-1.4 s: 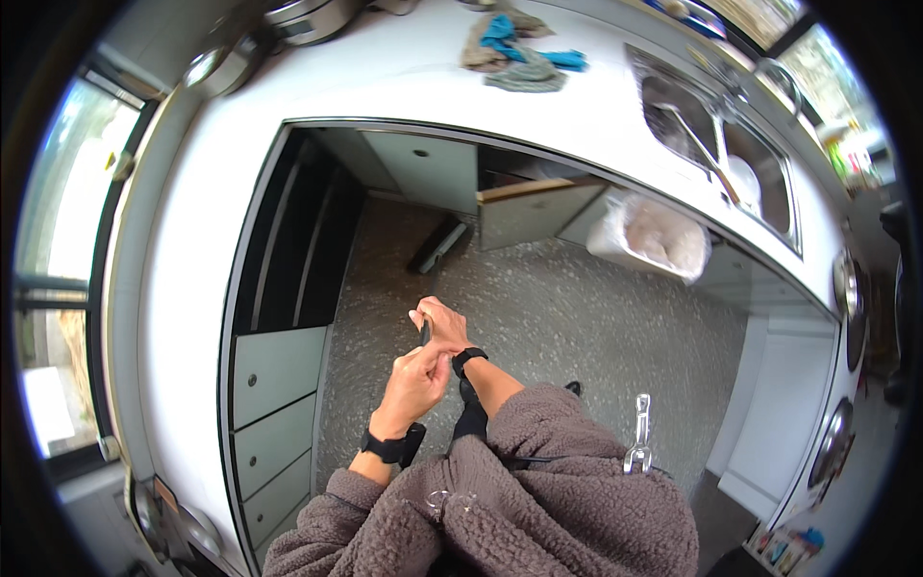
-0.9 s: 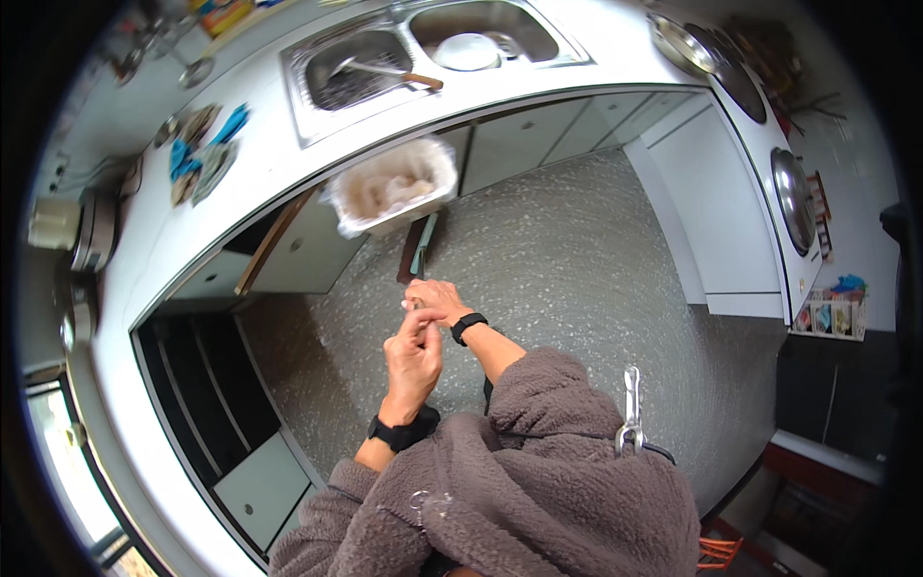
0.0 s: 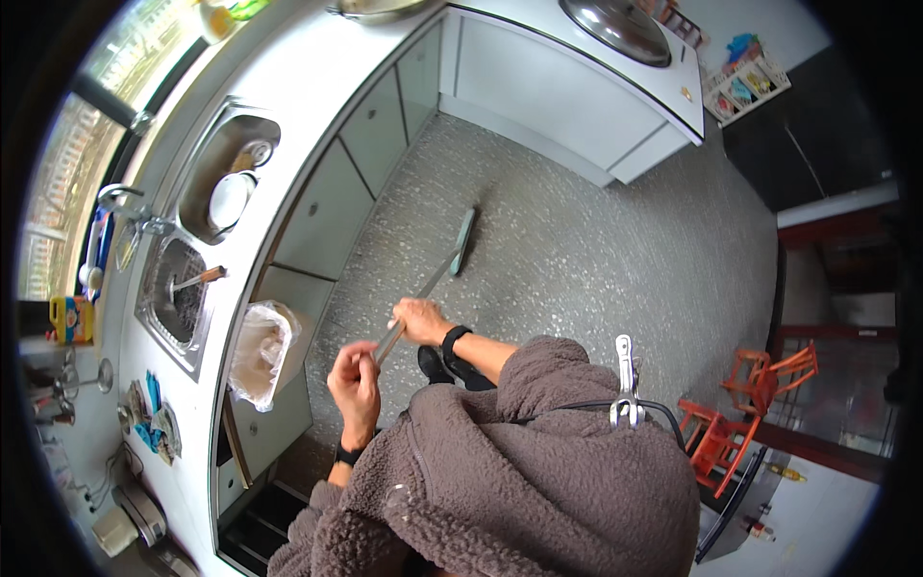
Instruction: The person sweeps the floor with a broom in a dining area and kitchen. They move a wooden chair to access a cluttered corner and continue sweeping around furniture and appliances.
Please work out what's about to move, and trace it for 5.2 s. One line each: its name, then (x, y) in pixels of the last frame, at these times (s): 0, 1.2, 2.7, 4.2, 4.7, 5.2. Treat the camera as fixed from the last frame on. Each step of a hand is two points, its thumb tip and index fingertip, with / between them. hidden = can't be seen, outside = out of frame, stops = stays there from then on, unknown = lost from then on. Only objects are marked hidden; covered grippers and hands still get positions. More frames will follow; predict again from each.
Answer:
long-handled broom with pale green head: (463, 242) (493, 124) (486, 55) (464, 77) (566, 128) (645, 161)
left hand: (366, 351)/(373, 347) (551, 164)/(559, 161) (442, 62)/(455, 59) (444, 68)/(459, 69) (525, 96)/(528, 107) (613, 98)/(620, 106)
right hand: (392, 326)/(403, 322) (490, 181)/(498, 185) (433, 102)/(444, 108) (405, 125)/(411, 124) (499, 154)/(505, 157) (575, 144)/(577, 154)

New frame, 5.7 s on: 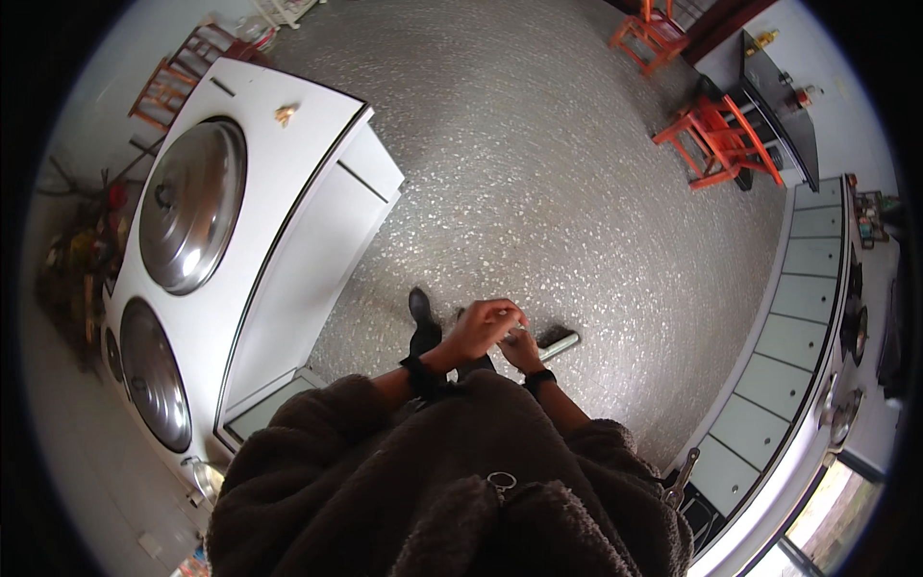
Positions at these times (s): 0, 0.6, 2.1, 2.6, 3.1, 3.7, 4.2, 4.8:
long-handled broom with pale green head: (555, 345) (438, 155) (510, 91) (575, 139) (642, 271) (626, 108) (561, 52) (648, 129)
left hand: (518, 313)/(523, 321) (391, 186)/(399, 191) (461, 104)/(466, 111) (509, 91)/(514, 103) (657, 196)/(652, 204) (556, 71)/(560, 76) (523, 48)/(525, 56) (603, 57)/(604, 65)
right hand: (497, 340)/(505, 341) (390, 204)/(401, 207) (428, 138)/(433, 145) (499, 160)/(506, 163) (596, 242)/(601, 254) (528, 132)/(532, 134) (488, 101)/(498, 105) (580, 127)/(585, 135)

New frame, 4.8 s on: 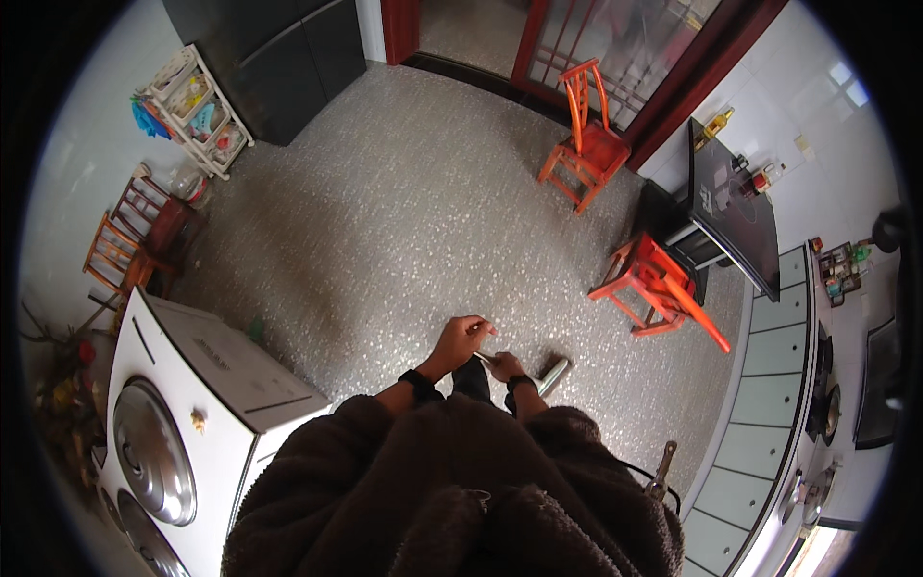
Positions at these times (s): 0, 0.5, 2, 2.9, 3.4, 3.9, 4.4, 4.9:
long-handled broom with pale green head: (552, 378) (515, 259) (332, 313) (285, 362) (203, 265) (256, 208) (174, 243) (208, 186)
left hand: (488, 327)/(491, 332) (417, 255)/(424, 258) (353, 309)/(353, 301) (279, 354)/(276, 347) (215, 295)/(218, 290) (193, 229)/(198, 228) (161, 252)/(163, 248) (163, 216)/(167, 213)
right hand: (484, 363)/(492, 365) (447, 301)/(447, 301) (397, 331)/(397, 336) (348, 365)/(355, 378) (261, 312)/(259, 308) (259, 270)/(267, 268) (198, 290)/(207, 283) (224, 238)/(233, 231)

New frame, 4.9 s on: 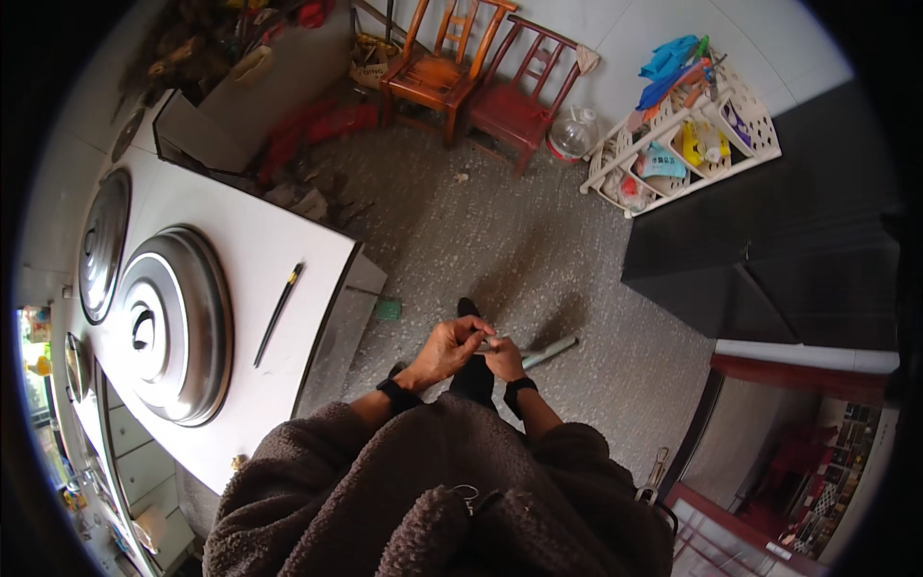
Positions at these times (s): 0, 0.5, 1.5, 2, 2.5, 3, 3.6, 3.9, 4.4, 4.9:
long-handled broom with pale green head: (548, 352) (504, 203) (536, 159) (378, 63) (495, 159) (519, 243) (449, 327) (444, 226) (426, 107) (425, 78)
left hand: (485, 329)/(493, 329) (438, 207)/(447, 203) (461, 127)/(467, 126) (410, 106)/(415, 96) (482, 213)/(479, 205) (651, 404)/(643, 401) (548, 296)/(540, 289) (505, 204)/(494, 198) (478, 129)/(474, 123) (434, 75)/(435, 71)
right hand: (479, 342)/(489, 352) (417, 251)/(429, 257) (467, 208)/(475, 208) (376, 147)/(384, 147) (491, 244)/(489, 241) (570, 341)/(565, 339) (512, 343)/(503, 332) (489, 267)/(485, 263) (452, 192)/(452, 185) (414, 152)/(424, 144)

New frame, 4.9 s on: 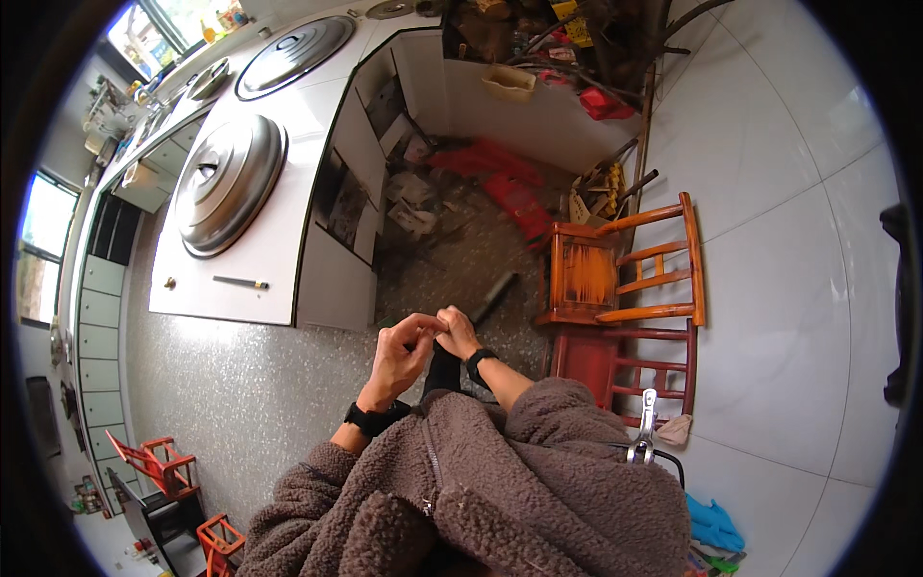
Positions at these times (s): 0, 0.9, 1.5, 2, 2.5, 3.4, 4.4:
long-handled broom with pale green head: (493, 297) (521, 143) (487, 62) (525, 109) (523, 95) (536, 115) (527, 115)
red plastic bag: (499, 177) (499, 177) (450, 138) (445, 161) stops
left hand: (429, 329)/(439, 326) (453, 138)/(460, 138) (391, 34)/(401, 34) (450, 104)/(456, 101) (410, 54)/(418, 54) (416, 99)/(424, 99) (391, 115)/(396, 113)
right hand: (431, 321)/(446, 327) (471, 192)/(478, 192) (415, 122)/(424, 118) (468, 162)/(473, 159) (446, 147)/(451, 143) (453, 172)/(458, 167) (439, 175)/(444, 169)

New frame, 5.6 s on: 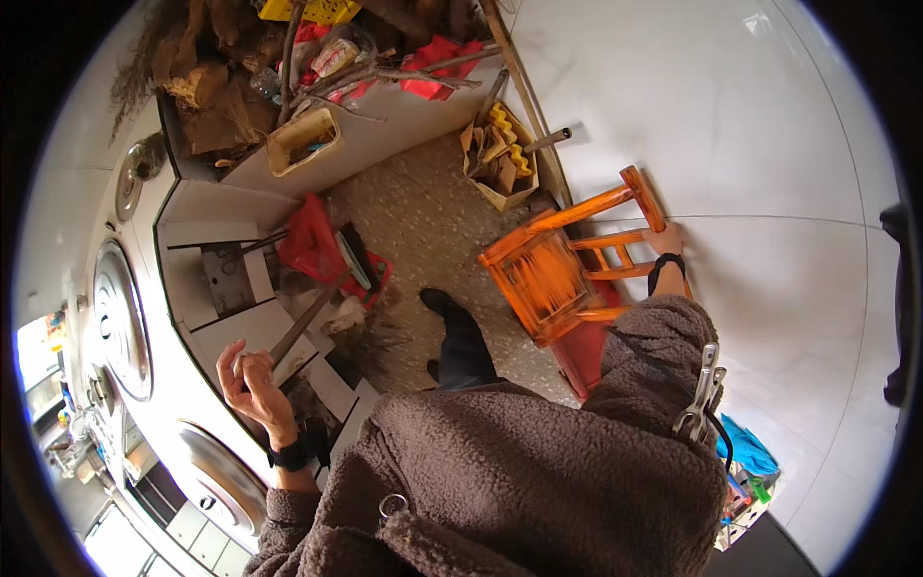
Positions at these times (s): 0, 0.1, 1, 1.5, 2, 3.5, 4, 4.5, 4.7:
long-handled broom with pale green head: (355, 257) (355, 258) (326, 366) (347, 368) (374, 366) (388, 378) (379, 367) (440, 417) (485, 438)
orange wooden chair: (562, 270) (562, 270) (483, 333) (482, 389) (472, 406) (478, 423) (533, 425) (542, 419) (545, 412)
left hand: (245, 357)/(241, 342) (244, 353)/(244, 339) (266, 387)/(273, 377) (283, 370)/(297, 363) (301, 361)/(314, 363) (374, 325)/(374, 327) (320, 332)/(330, 334) (211, 385)/(238, 379) (231, 398)/(262, 397)
right hand: (651, 225)/(674, 215) (645, 232)/(669, 221) (503, 355)/(522, 345) (514, 455)/(527, 437) (477, 469)/(484, 452) (533, 493)/(533, 469) (573, 468)/(580, 451) (582, 436)/(595, 425) (587, 416)/(601, 408)

